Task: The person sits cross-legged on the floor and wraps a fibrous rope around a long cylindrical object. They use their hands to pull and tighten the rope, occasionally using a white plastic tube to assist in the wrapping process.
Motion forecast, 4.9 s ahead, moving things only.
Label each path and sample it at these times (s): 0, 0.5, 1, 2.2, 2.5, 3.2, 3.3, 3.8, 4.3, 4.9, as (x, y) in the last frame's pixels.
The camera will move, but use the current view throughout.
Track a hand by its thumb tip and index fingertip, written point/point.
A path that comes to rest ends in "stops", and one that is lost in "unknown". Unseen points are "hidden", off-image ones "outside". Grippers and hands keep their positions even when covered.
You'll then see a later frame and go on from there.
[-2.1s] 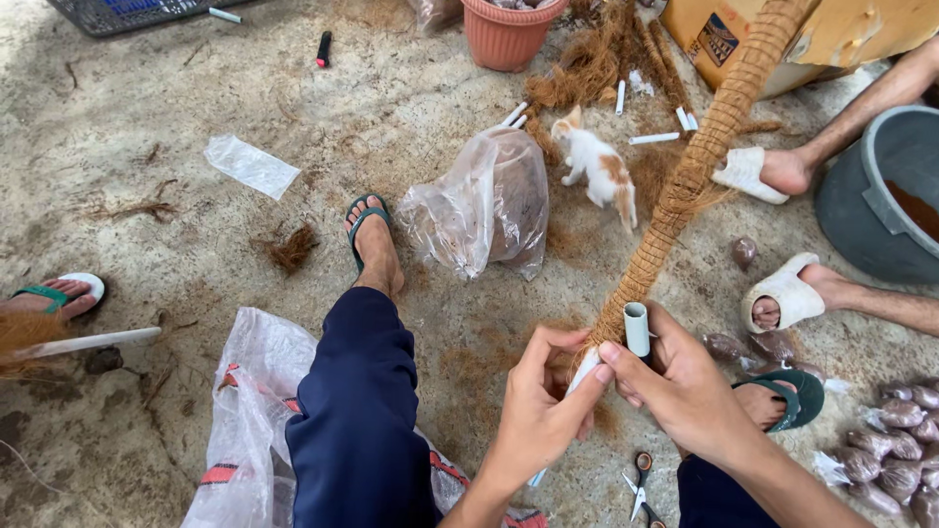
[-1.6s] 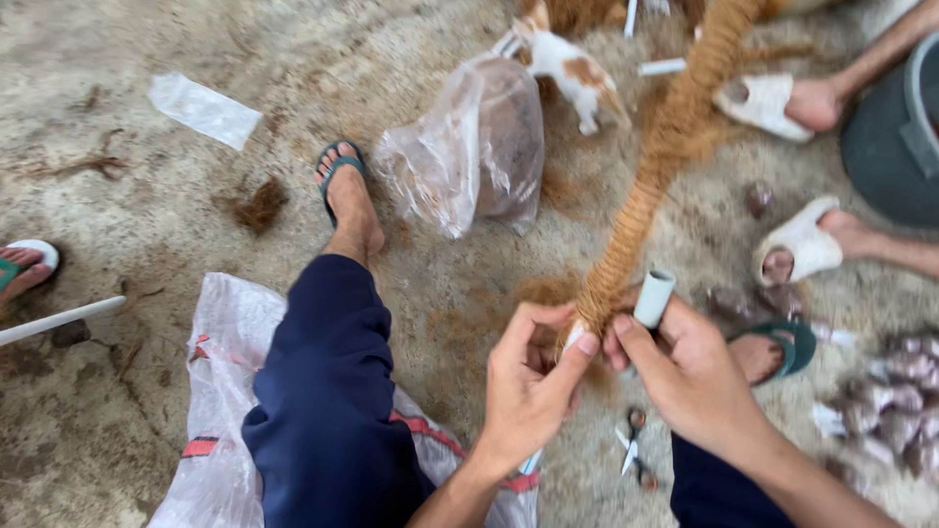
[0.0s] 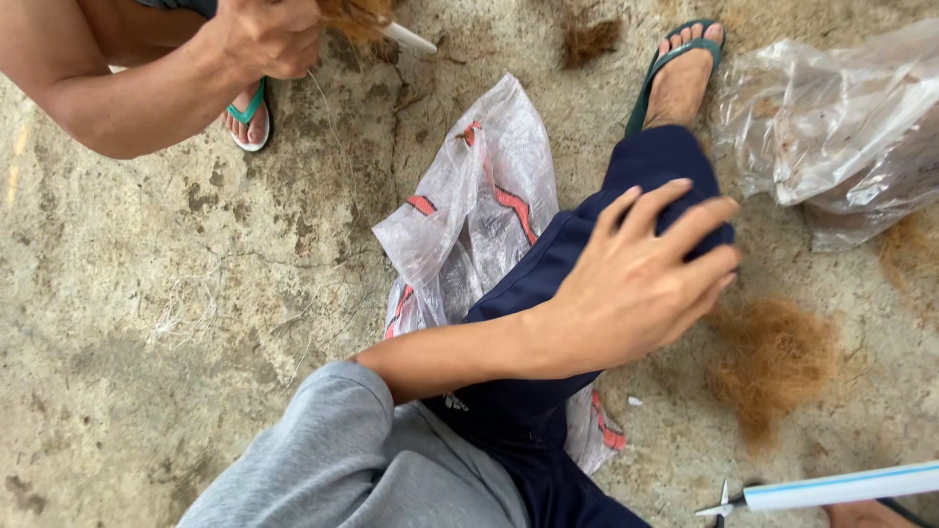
tuft of brown coconut fiber: hidden hidden hidden (825, 307) outside outside outside outside outside outside
left hand: (726, 286)/(729, 250) (670, 310)/(655, 301) (619, 136)/(634, 126) (868, 290)/(825, 284) outside outside outside outside outside outside

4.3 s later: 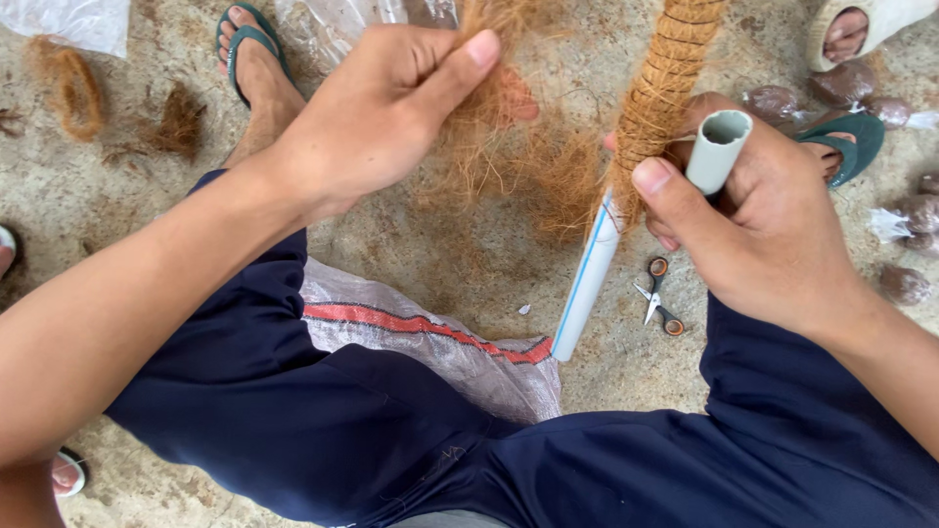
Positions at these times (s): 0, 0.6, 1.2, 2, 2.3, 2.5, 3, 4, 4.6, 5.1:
long white pipe wrapped in coconut fiber: (659, 91) (658, 91) (656, 93) (652, 102) (650, 106) (653, 102) (737, 100) (712, 124) (720, 115) (646, 130)
short pale grey plastic tube: (714, 153) (715, 153) (713, 153) (714, 153) (713, 156) (717, 152) (826, 142) (694, 214) (729, 179) (640, 225)
tuft of brown coconut fiber: (499, 73) (547, 110) (528, 75) (468, 106) (481, 82) (467, 74) (616, 136) (548, 256) (589, 212) (538, 248)
left hand: (496, 59)/(526, 109) (532, 127)/(542, 126) (518, 78)/(521, 122) (489, 4)/(497, 65) (485, 29)/(515, 81) (480, 14)/(493, 74) (591, 140)/(590, 124) (564, 279)/(540, 246) (550, 270)/(525, 231) (522, 257)/(497, 244)
right hand: (646, 172)/(660, 184) (643, 172)/(655, 179) (644, 175)/(623, 156) (645, 176)/(622, 153) (643, 178)/(623, 156) (644, 174)/(625, 154) (727, 153)/(694, 105) (632, 245)/(585, 183) (634, 185)/(629, 149) (573, 253)/(560, 211)

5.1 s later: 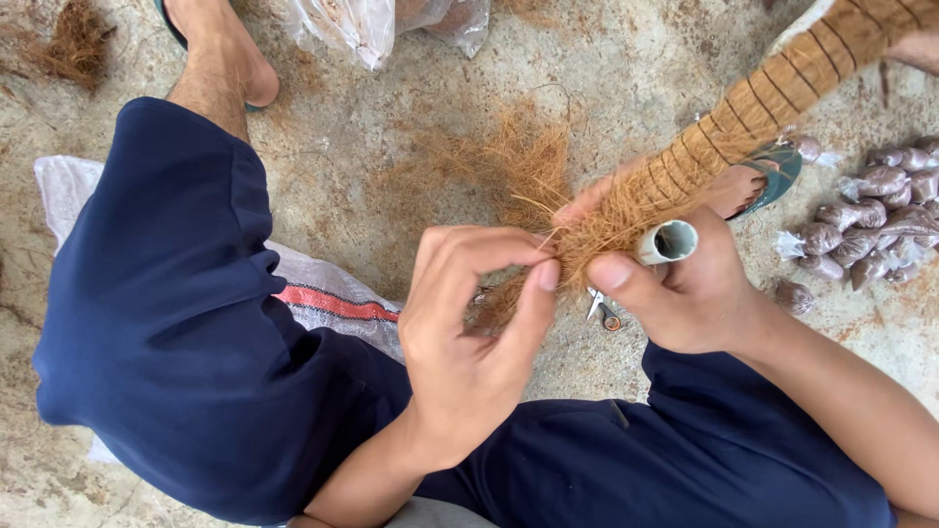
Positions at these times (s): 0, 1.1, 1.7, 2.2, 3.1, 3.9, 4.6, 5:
long white pipe wrapped in coconut fiber: (697, 154) (736, 163) (730, 159) (729, 152) (600, 114) (580, 105) (582, 123) (582, 130)
short pale grey plastic tube: (665, 243) (722, 229) (715, 230) (706, 227) (636, 184) (672, 171) (652, 206) (646, 205)
tuft of brown coconut fiber: (565, 257) (579, 240) (623, 235) (600, 236) (528, 209) (520, 194) (534, 226) (518, 231)
left hand: (553, 266)/(534, 252) (386, 202)/(370, 147) (579, 267)/(574, 227) (591, 280)/(558, 225) (532, 242)/(506, 203) (534, 231)/(515, 206) (508, 244)/(528, 240) (547, 247)/(542, 225)
right hand: (594, 264)/(581, 218) (617, 247)/(635, 196) (656, 244)/(625, 188) (612, 224)/(612, 195) (584, 207)/(616, 164) (611, 196)/(601, 184) (571, 231)/(567, 217) (569, 224)/(576, 199)

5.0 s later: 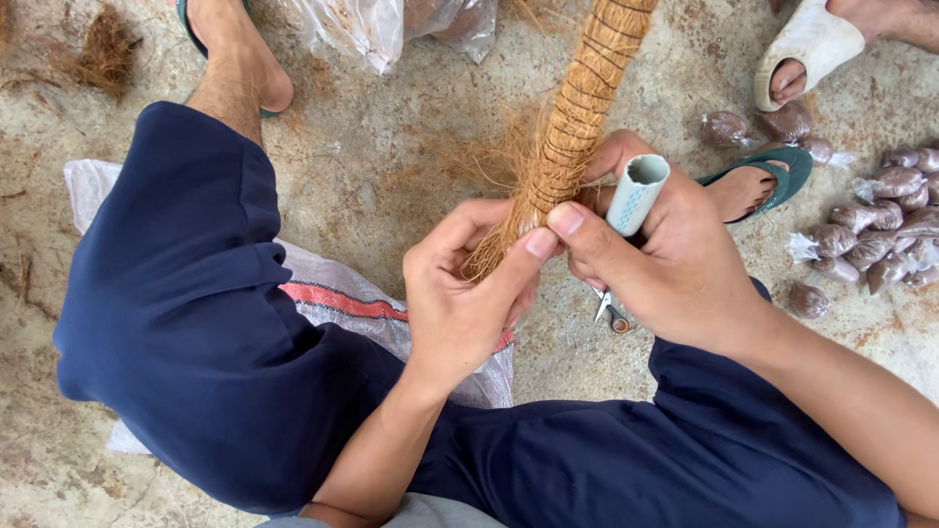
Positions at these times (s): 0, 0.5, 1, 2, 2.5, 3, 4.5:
long white pipe wrapped in coconut fiber: (572, 125) (561, 118) (637, 122) (634, 124) (572, 128) (616, 116) (556, 110)
short pale grey plastic tube: (635, 195) (617, 179) (692, 151) (700, 155) (625, 202) (663, 184) (609, 186)
tuft of brown coconut fiber: (514, 223) (516, 216) (553, 247) (572, 258) (553, 246) (573, 238) (509, 205)
left hand: (541, 238)/(537, 218) (530, 232)/(535, 232) (511, 212)/(575, 200) (571, 307)/(571, 266) (557, 262)/(518, 217) (548, 234)/(535, 205) (514, 204)/(498, 180)
right hand: (561, 215)/(569, 192) (561, 210)/(549, 150) (635, 187)/(582, 177) (651, 187)/(590, 186) (571, 227)/(606, 234) (605, 209)/(596, 201) (555, 198)/(578, 192)

